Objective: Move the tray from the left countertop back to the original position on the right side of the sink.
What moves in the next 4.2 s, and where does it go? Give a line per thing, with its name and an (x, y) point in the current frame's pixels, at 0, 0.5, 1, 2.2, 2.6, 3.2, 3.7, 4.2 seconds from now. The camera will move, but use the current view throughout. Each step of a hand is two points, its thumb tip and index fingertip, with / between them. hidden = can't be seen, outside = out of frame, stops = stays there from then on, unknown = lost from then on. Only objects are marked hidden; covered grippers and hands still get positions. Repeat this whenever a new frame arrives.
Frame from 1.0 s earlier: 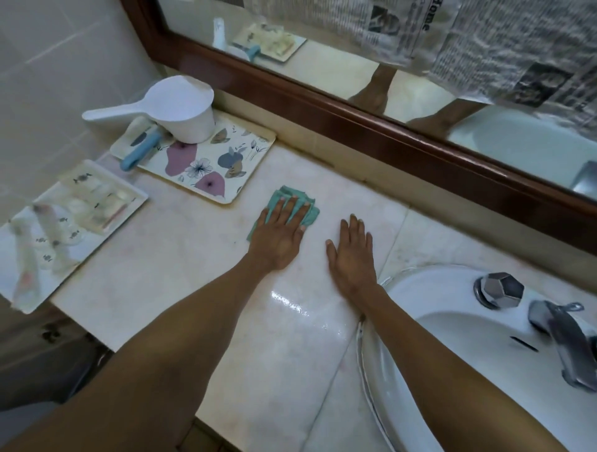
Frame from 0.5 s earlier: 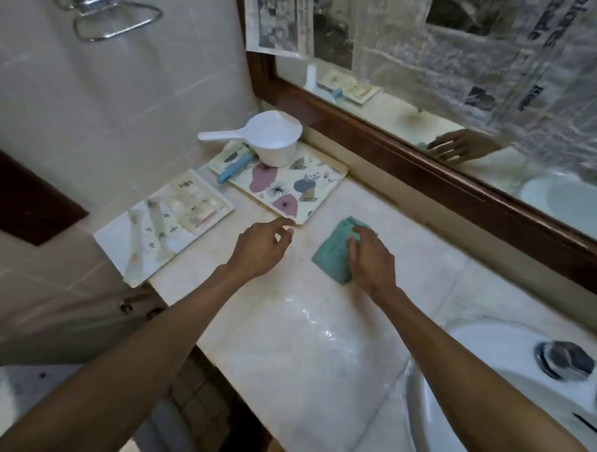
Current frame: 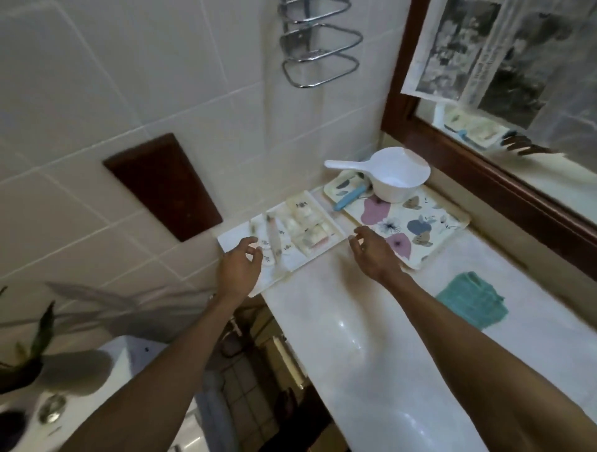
white tray with toiletries: (283, 240) (278, 244) (287, 263) outside outside outside outside outside
left hand: (259, 248)/(257, 241) (239, 256)/(226, 243) (236, 269)/(231, 245) outside outside outside outside outside
right hand: (351, 236)/(356, 233) (315, 236)/(335, 227) (319, 261)/(346, 244) outside unknown

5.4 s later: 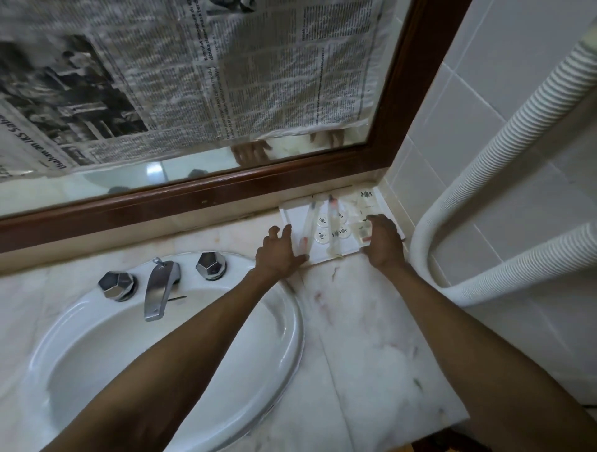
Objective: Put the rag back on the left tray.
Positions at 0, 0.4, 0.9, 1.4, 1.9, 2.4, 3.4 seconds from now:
white tray with toiletries: (340, 225) (351, 213) (351, 213) hidden hidden hidden hidden
left hand: (308, 257)/(287, 225) (176, 277)/(173, 257) outside outside outside outside outside
right hand: (362, 251)/(369, 219) (237, 243)/(238, 221) outside outside outside outside outside

